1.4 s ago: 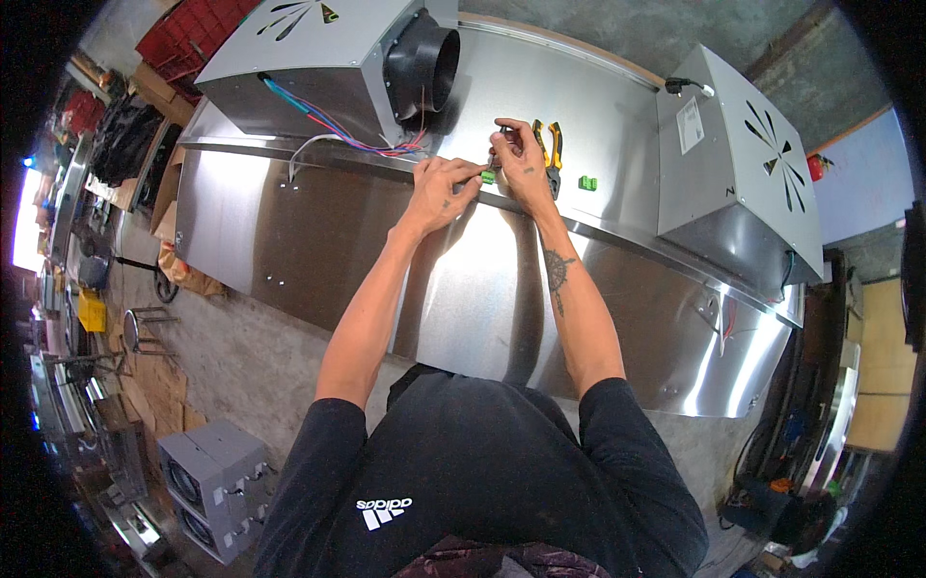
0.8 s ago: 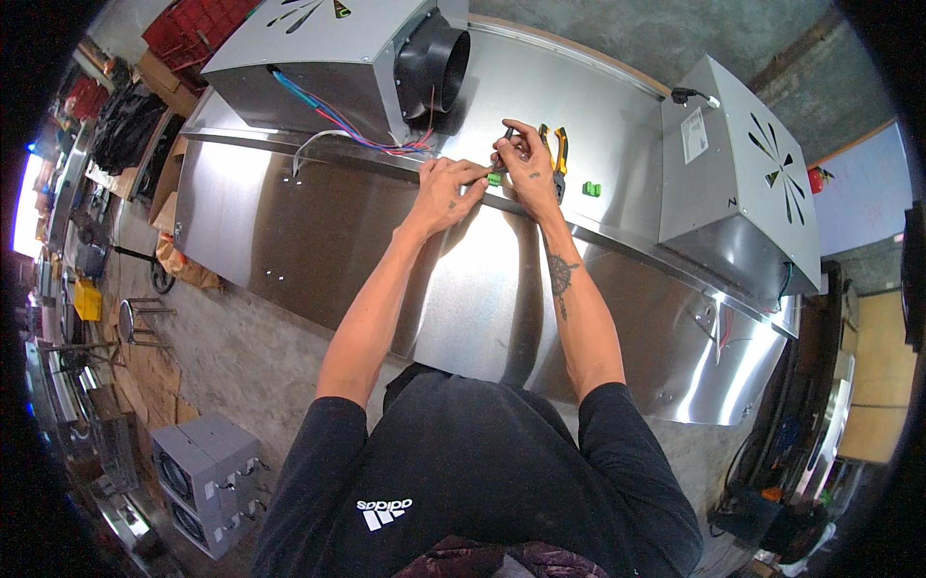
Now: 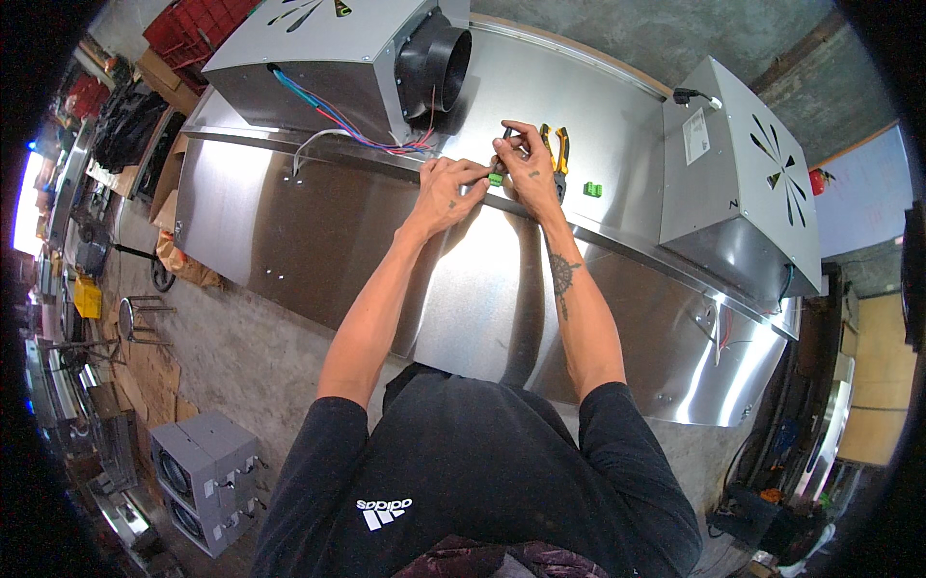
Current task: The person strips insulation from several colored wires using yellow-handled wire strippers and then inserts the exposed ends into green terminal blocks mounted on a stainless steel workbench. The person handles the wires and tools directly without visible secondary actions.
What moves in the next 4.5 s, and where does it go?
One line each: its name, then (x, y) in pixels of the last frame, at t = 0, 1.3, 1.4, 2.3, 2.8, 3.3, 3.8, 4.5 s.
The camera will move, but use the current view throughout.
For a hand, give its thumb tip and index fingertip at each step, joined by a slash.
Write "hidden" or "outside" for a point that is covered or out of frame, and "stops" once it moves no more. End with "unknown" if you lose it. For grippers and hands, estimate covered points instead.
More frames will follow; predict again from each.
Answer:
small screwdriver: (505, 144) (506, 146) (504, 145) (504, 146) (499, 145) (503, 144) (513, 144) (625, 245)
green terminal block: (495, 179) (494, 180) (494, 180) (494, 180) (494, 179) (494, 178) (495, 175) (498, 154)
right hand: (497, 141)/(501, 126) (501, 139)/(504, 127) (501, 136)/(500, 125) (496, 140)/(502, 128) (496, 140)/(496, 125) (500, 140)/(501, 127) (513, 136)/(517, 119) (634, 236)/(644, 225)

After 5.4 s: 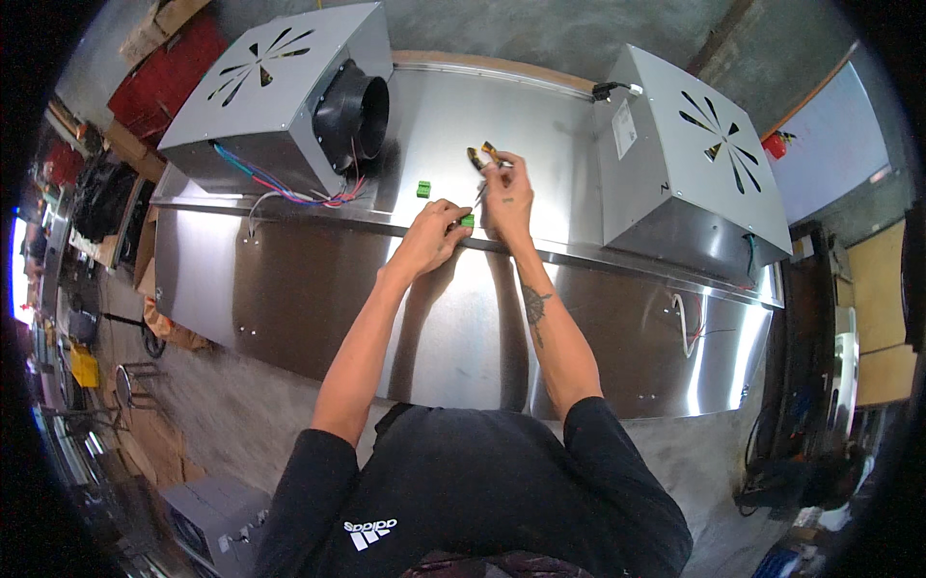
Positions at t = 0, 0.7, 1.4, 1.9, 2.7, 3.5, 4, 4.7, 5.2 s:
right hand: (491, 167)/(498, 157) (484, 184)/(491, 172) (486, 185)/(486, 172) (482, 185)/(487, 173) (483, 184)/(480, 173) (483, 181)/(484, 168) stops

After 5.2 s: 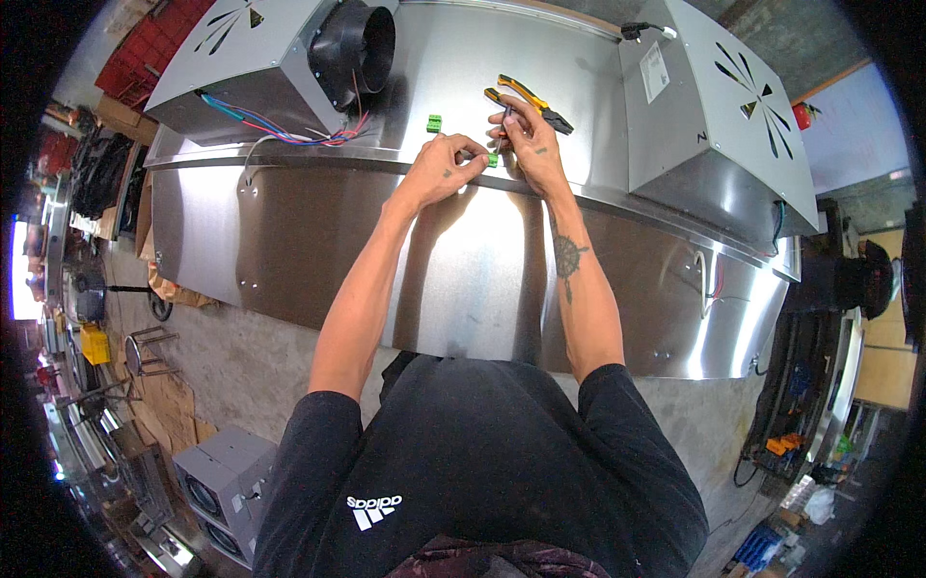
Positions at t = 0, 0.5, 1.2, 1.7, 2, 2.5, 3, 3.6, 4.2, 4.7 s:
green terminal block: (492, 160) (491, 160) (491, 161) (492, 160) (493, 159) (495, 160) (495, 160) (493, 160) (483, 160) (468, 155)
left hand: (485, 160)/(479, 153) (486, 161)/(477, 154) (485, 159)/(479, 153) (486, 161)/(478, 155) (487, 161)/(479, 155) (488, 160)/(478, 154) (487, 160)/(478, 155) (486, 160)/(478, 155) (472, 159)/(463, 152) (464, 152)/(455, 146)
right hand: (503, 117)/(499, 100) (498, 119)/(496, 102) (495, 118)/(494, 105) (497, 118)/(494, 102) (497, 119)/(496, 104) (497, 118)/(493, 103) (501, 117)/(499, 104) (499, 116)/(495, 101) (488, 130)/(481, 118) (482, 117)/(484, 101)

